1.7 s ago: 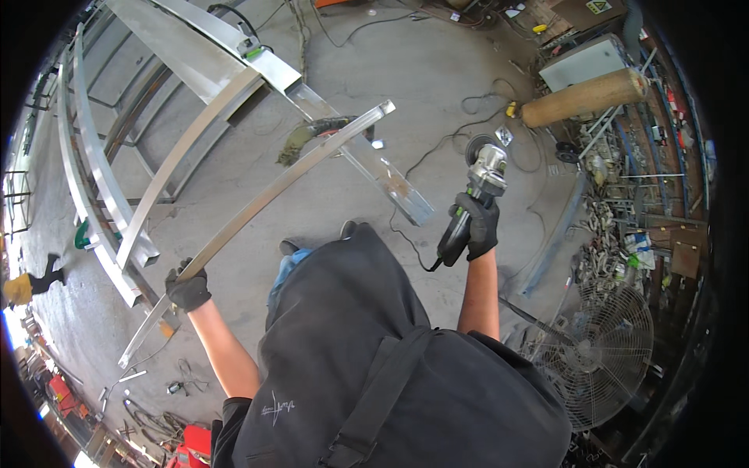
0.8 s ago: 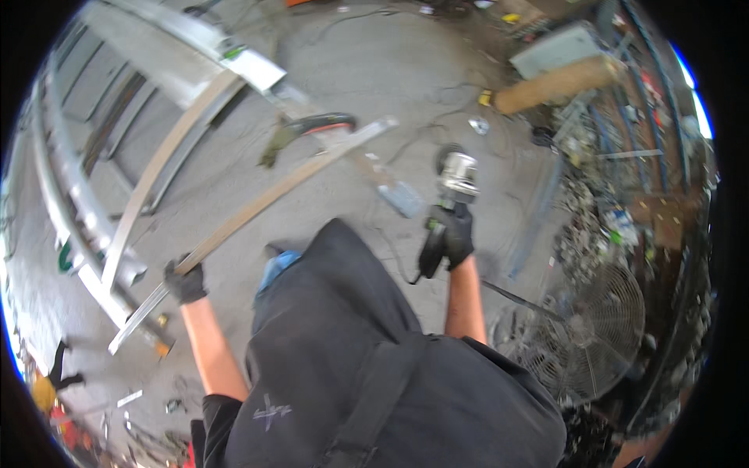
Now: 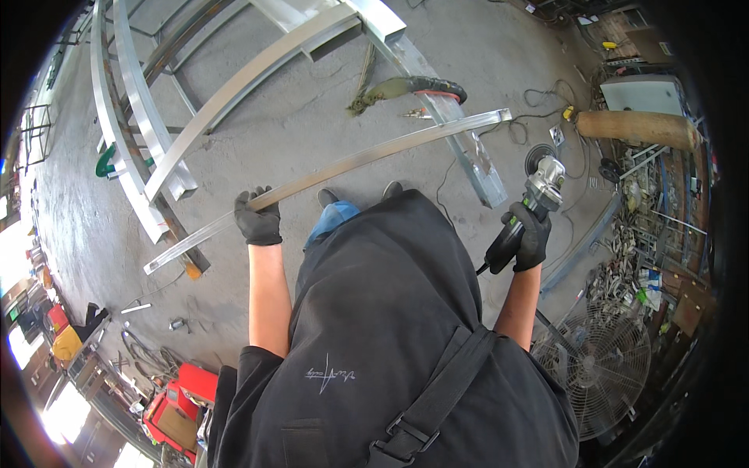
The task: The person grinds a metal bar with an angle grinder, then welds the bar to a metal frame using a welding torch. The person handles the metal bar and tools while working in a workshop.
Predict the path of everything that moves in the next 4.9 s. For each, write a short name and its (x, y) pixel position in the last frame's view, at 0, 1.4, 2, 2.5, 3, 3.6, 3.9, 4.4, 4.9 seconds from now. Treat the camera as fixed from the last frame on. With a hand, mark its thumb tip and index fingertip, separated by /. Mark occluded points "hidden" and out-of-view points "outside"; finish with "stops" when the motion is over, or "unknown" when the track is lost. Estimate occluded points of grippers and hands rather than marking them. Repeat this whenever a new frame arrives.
long rectangular metal bar: (316, 178) (304, 191) (311, 188) (309, 194) (311, 198) stops
corded angle grinder: (529, 208) (377, 217) (377, 216) (396, 225) (387, 228) (392, 228) (385, 226) (389, 224) (391, 225)
left hand: (241, 191)/(249, 191) (235, 230)/(231, 209) (236, 230)/(232, 208) (232, 236)/(231, 213) (233, 234)/(233, 214) stops
right hand: (518, 206)/(524, 197) (355, 230)/(375, 210) (355, 228)/(380, 203) (372, 230)/(390, 217) (370, 234)/(389, 217) (370, 238)/(390, 221) (362, 240)/(391, 217) (369, 236)/(394, 214) (369, 238)/(395, 215)

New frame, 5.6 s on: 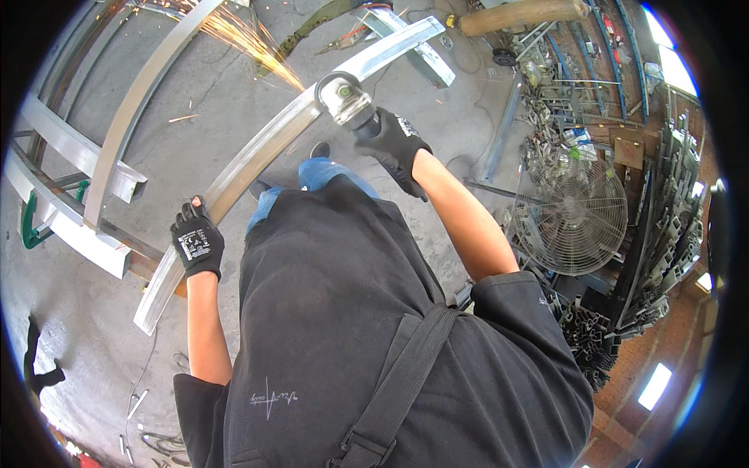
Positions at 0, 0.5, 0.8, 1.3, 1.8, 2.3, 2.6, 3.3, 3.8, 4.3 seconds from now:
long rectangular metal bar: (269, 143) (261, 144) (259, 144) (268, 122) (287, 108) (299, 106) (304, 100) stops
corded angle grinder: (367, 129) (364, 113) (356, 110) (403, 65) (416, 53) (437, 59) (441, 67) (430, 71) stops
left hand: (202, 218)/(196, 199) (198, 226)/(192, 195) (196, 228)/(190, 197) (186, 239)/(185, 211) (243, 167)/(233, 147) (243, 161)/(237, 142) (250, 151)/(241, 130) stops
right hand: (355, 142)/(368, 115) (346, 128)/(357, 106) (335, 130)/(347, 104) (384, 71)/(390, 59) (404, 60)/(408, 50) (422, 62)/(425, 53) (427, 68)/(428, 62) (418, 76)/(418, 65) (416, 75)/(417, 66) (412, 73)/(416, 62)

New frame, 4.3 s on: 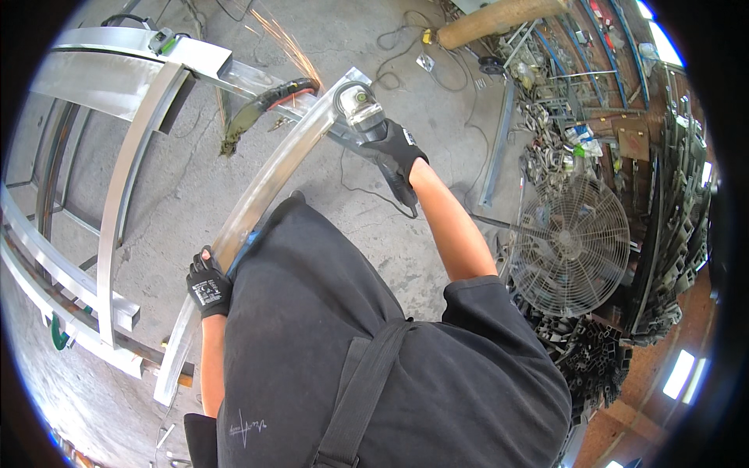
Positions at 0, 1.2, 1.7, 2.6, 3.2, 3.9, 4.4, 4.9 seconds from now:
corded angle grinder: (377, 138) (368, 154) (363, 150) (389, 139) (376, 146) (393, 143) (369, 138) (385, 130)
right hand: (359, 151)/(367, 130) (353, 172)/(358, 147) (350, 168)/(354, 144) (372, 149)/(378, 131) (357, 156)/(363, 139) (373, 149)/(381, 135) (352, 147)/(361, 127) (367, 144)/(377, 123)

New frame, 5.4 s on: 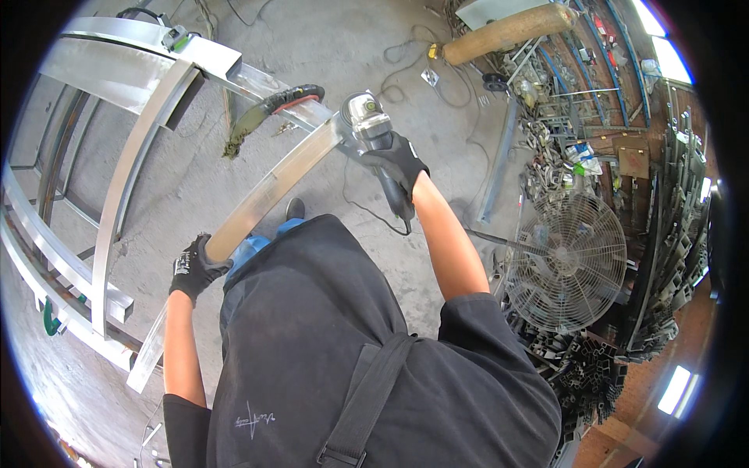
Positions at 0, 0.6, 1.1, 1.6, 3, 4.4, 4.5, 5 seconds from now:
corded angle grinder: (380, 146) (370, 143) (371, 146) (369, 146) (367, 141) (358, 144) (357, 145) (372, 128)
right hand: (363, 159)/(368, 143) (350, 153)/(351, 139) (354, 155)/(355, 143) (353, 155)/(354, 142) (347, 153)/(356, 138) (343, 156)/(355, 140) (343, 158)/(356, 143) (353, 141)/(367, 130)

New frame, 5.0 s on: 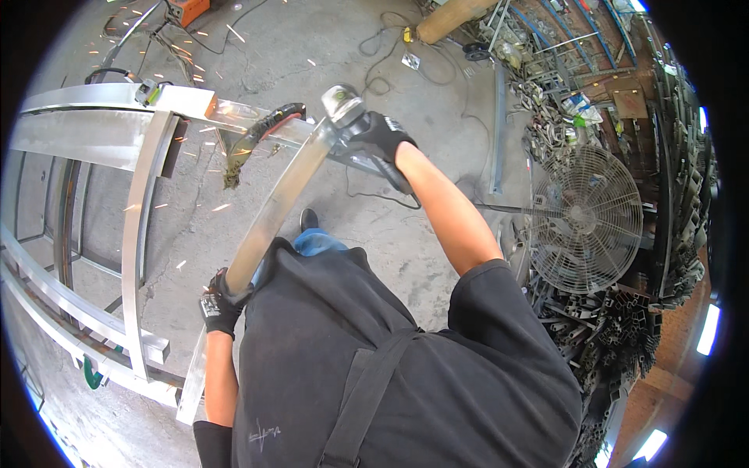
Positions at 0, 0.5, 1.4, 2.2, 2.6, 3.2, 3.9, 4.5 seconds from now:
long rectangular metal bar: (264, 225) (282, 228) (288, 231) (287, 232) (285, 232) (284, 229) (282, 231) (278, 233)
corded angle grinder: (360, 131) (409, 143) (405, 131) (403, 132) (402, 133) (404, 130) (395, 133) (397, 136)
left hand: (251, 287)/(227, 271) (252, 300)/(234, 294) (255, 305)/(239, 296) (255, 301)/(239, 292) (255, 301)/(241, 291) (254, 297)/(241, 289) stops
right hand: (344, 148)/(356, 133) (393, 154)/(399, 139) (392, 147)/(398, 131) (389, 147)/(395, 129) (390, 148)/(397, 129) (389, 146)/(397, 128) stops

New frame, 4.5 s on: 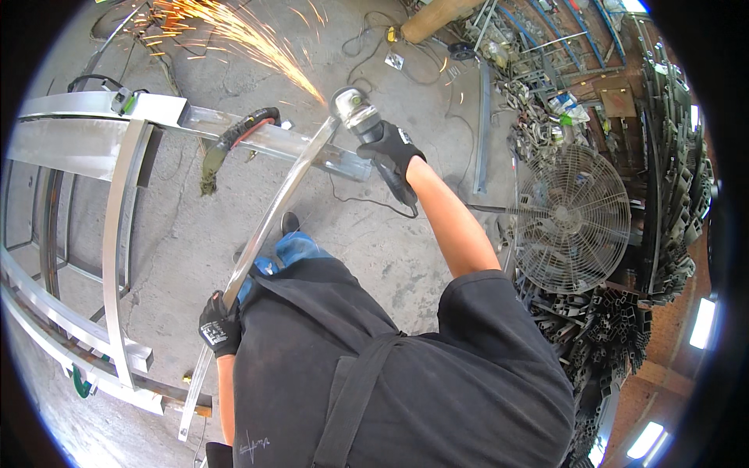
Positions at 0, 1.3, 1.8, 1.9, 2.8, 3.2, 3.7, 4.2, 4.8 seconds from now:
long rectangular metal bar: (255, 240) (251, 247) (240, 242) (238, 242) (238, 251) (233, 241) (218, 237) (202, 231) (213, 232)
corded angle grinder: (373, 139) (351, 173) (354, 149) (349, 149) (333, 163) (374, 155) (401, 186) (402, 178) (403, 175)
left hand: (233, 301)/(218, 292) (234, 297)/(220, 288) (233, 299)/(213, 285) (230, 298)/(215, 282) (233, 298)/(223, 285) (228, 301)/(211, 278) (205, 308)/(192, 277) (189, 300)/(191, 281) (271, 248)/(260, 225)
right hand: (359, 153)/(368, 134) (342, 188)/(345, 164) (335, 161)/(341, 144) (329, 160)/(334, 144) (321, 185)/(324, 162) (357, 156)/(360, 149) (388, 184)/(391, 181) (392, 176)/(394, 170) (395, 171)/(394, 165)

